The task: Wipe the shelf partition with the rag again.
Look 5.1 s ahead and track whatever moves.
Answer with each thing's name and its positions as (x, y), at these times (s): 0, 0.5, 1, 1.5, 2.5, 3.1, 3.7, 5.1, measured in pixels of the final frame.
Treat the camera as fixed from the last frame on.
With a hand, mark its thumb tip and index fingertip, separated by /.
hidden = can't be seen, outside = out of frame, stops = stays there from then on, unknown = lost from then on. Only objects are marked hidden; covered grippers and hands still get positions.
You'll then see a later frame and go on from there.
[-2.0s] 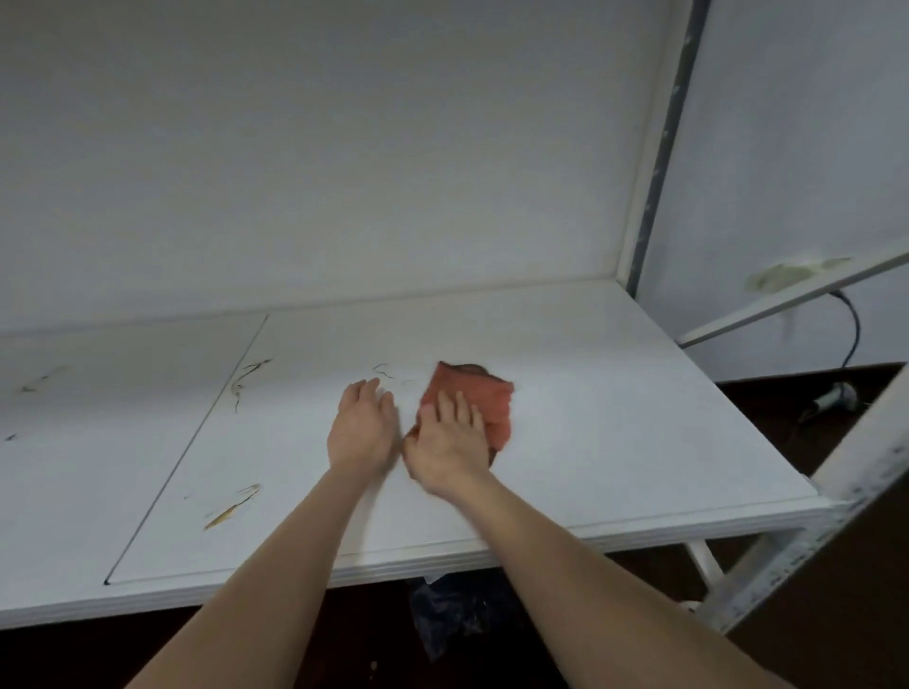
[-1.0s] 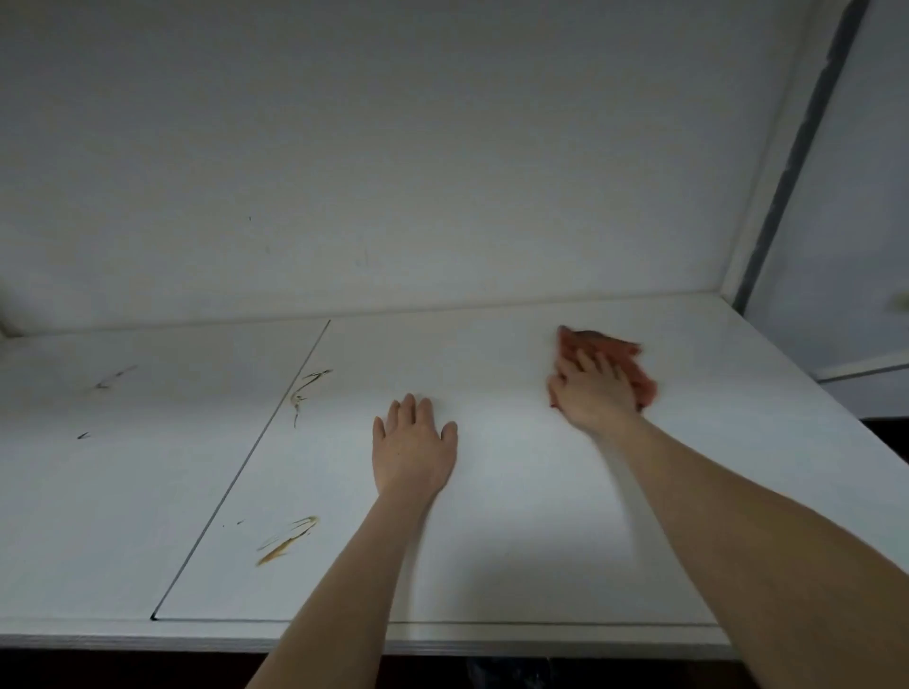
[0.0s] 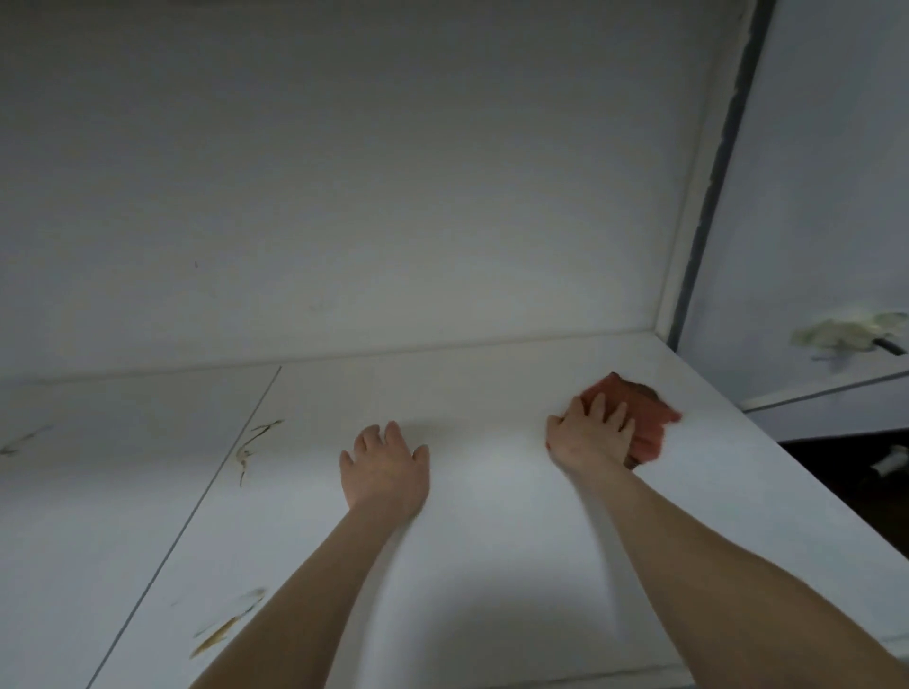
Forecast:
red cleaning rag: (619, 420) (621, 369) (545, 360) (606, 384) (644, 517) (474, 550) (512, 519) (244, 609)
left hand: (417, 445)/(390, 427) (499, 406)/(478, 390) (508, 407)/(480, 386) (509, 405)/(483, 390) (546, 462)/(541, 478) (430, 510)/(411, 478) (426, 514)/(417, 494) (49, 631)/(59, 595)
right hand: (561, 419)/(581, 401) (582, 369)/(586, 362) (511, 361)/(512, 353) (564, 388)/(572, 370) (600, 504)/(620, 482) (427, 576)/(438, 497) (468, 514)/(476, 466) (169, 638)/(198, 568)

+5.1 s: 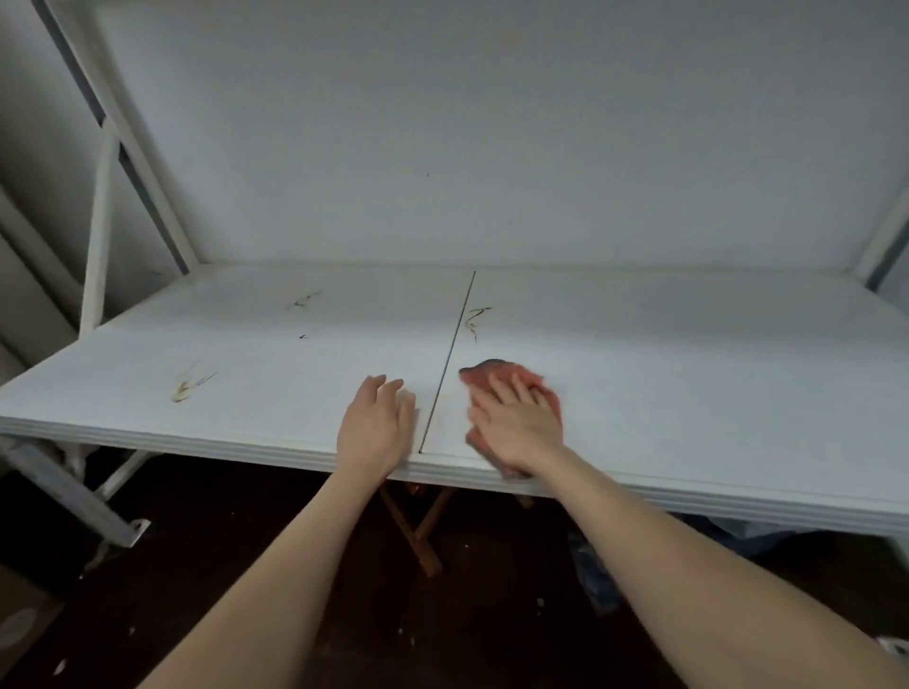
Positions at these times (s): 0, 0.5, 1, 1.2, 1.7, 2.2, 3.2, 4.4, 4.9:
red cleaning rag: (511, 412) (471, 409) (546, 373) (468, 350) (487, 321) (614, 325) (456, 326) (536, 290) (569, 326)
left hand: (404, 395)/(394, 380) (405, 389)/(402, 385) (412, 354)/(401, 340) (413, 347)/(405, 343) (424, 351)/(404, 336) (427, 354)/(405, 334) (426, 322)/(412, 313) (444, 316)/(435, 302) (419, 320)/(413, 311)
right hand: (471, 416)/(473, 383) (427, 402)/(442, 375) (500, 362)/(518, 342) (435, 345)/(438, 326) (450, 315)/(464, 299) (571, 316)/(598, 311) (426, 324)/(429, 315) (505, 282)/(518, 276) (539, 318)/(549, 305)

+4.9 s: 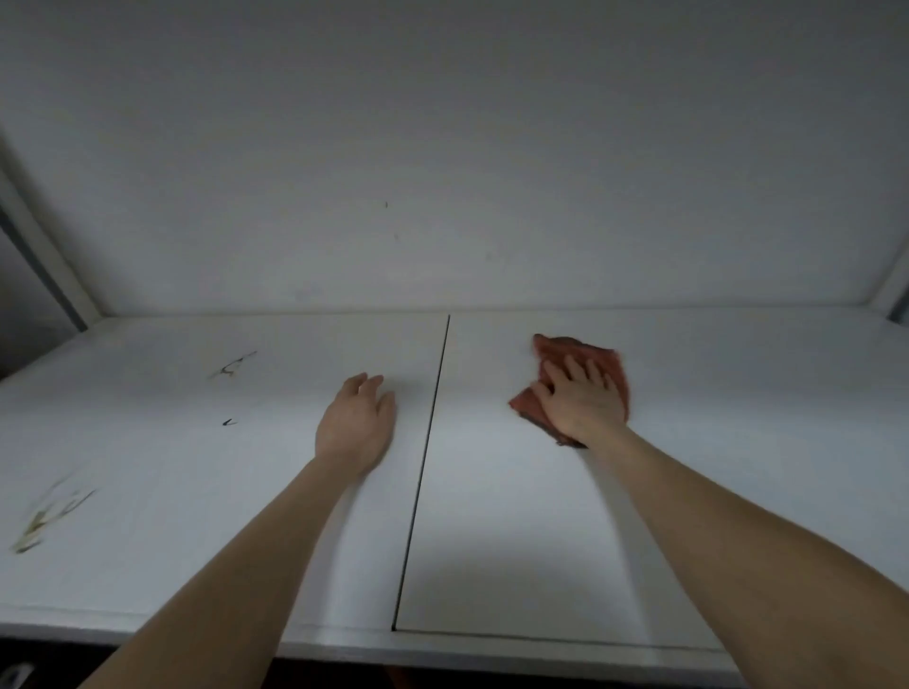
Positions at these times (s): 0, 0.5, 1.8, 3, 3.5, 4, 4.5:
red cleaning rag: (574, 388) (432, 492) (292, 492) (338, 429) (256, 500) (179, 461) (179, 436)
left hand: (384, 393)/(376, 378) (357, 476)/(356, 483) (209, 506)/(224, 491) (232, 510)/(218, 480) outside outside (63, 469)/(76, 450)
right hand: (537, 381)/(546, 360) (381, 505)/(394, 456) (226, 513)/(243, 468) (283, 436)/(307, 405) (188, 504)/(236, 466) (122, 461)/(157, 431) (119, 444)/(152, 415)

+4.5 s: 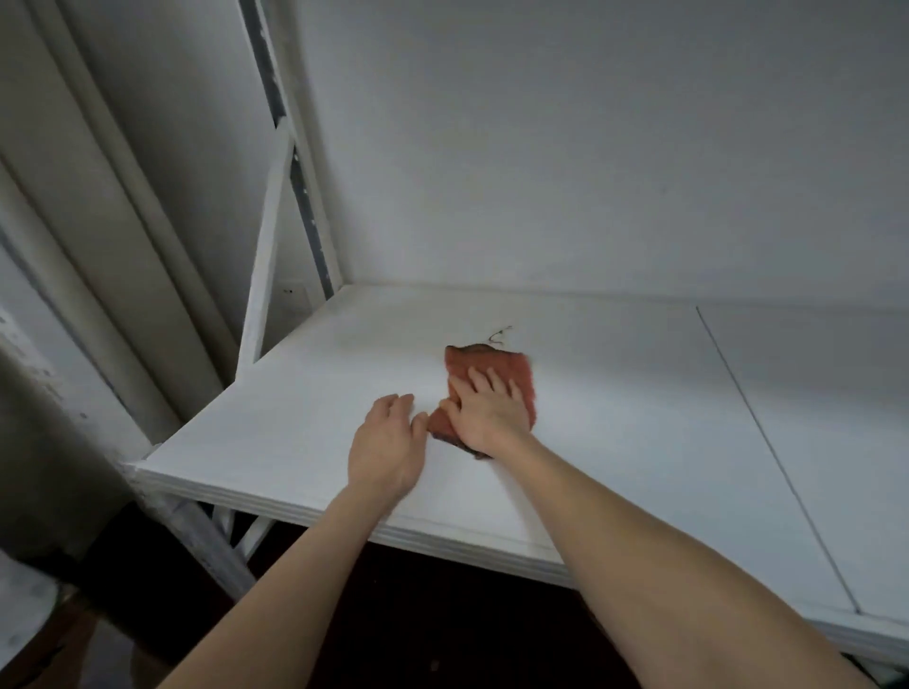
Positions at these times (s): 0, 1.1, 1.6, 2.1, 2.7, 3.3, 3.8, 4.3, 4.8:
red cleaning rag: (486, 396) (683, 378) (512, 353) (497, 335) (628, 334) (655, 318) (604, 319) (476, 380) (546, 386)
left hand: (417, 412)/(408, 397) (442, 424)/(424, 398) (450, 370)/(444, 355) (460, 372)/(445, 353) (463, 360)/(448, 351) (482, 351)/(466, 331) (482, 352)/(467, 333) (450, 344)/(447, 335) (328, 420)/(323, 408)
right hand: (446, 397)/(453, 374) (646, 371)/(658, 368) (482, 346)/(483, 339) (467, 333)/(474, 319) (589, 325)/(612, 320) (620, 309)/(641, 308) (578, 307)/(587, 304) (434, 394)/(445, 358) (500, 390)/(517, 372)

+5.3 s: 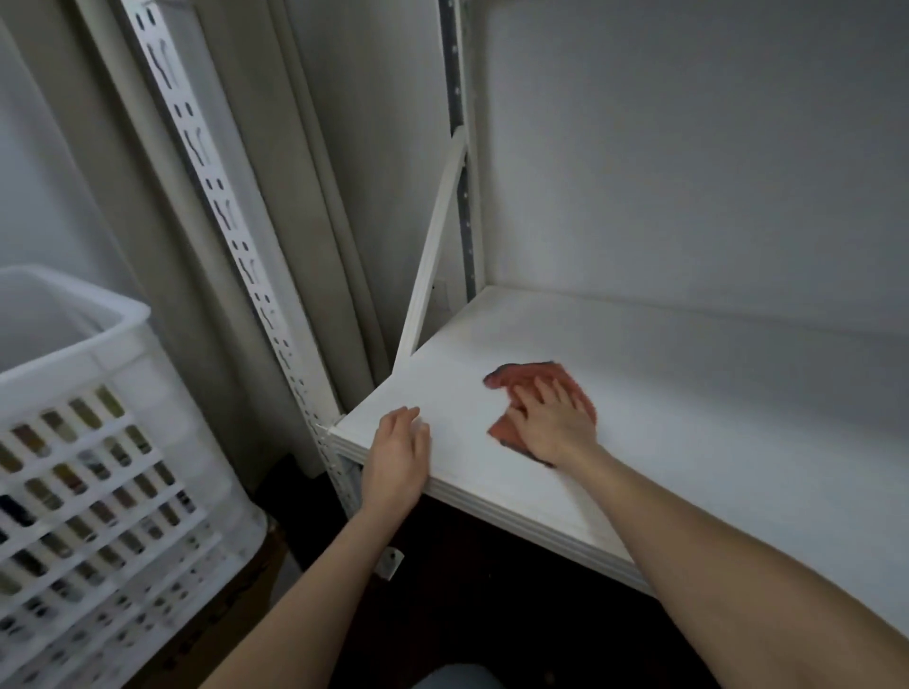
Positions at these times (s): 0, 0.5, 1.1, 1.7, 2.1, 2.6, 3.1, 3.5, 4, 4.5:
red cleaning rag: (541, 408) (429, 391) (581, 362) (619, 335) (556, 324) (541, 304) (521, 334) (679, 358) (439, 394) (584, 368)
left hand: (419, 423)/(416, 408) (402, 390)/(398, 376) (445, 388)/(434, 367) (449, 371)/(439, 360) (477, 356)/(462, 338) (478, 356)/(462, 337) (479, 354)/(462, 339) (468, 358)/(456, 348) (409, 355)/(410, 352) (432, 373)/(436, 366)
right hand: (512, 404)/(515, 386) (400, 405)/(402, 383) (539, 357)/(555, 346) (586, 332)/(598, 328) (525, 320)/(536, 312) (513, 306)/(521, 298) (490, 339)/(496, 325) (648, 351)/(661, 341) (402, 416)/(411, 378) (556, 368)/(561, 354)

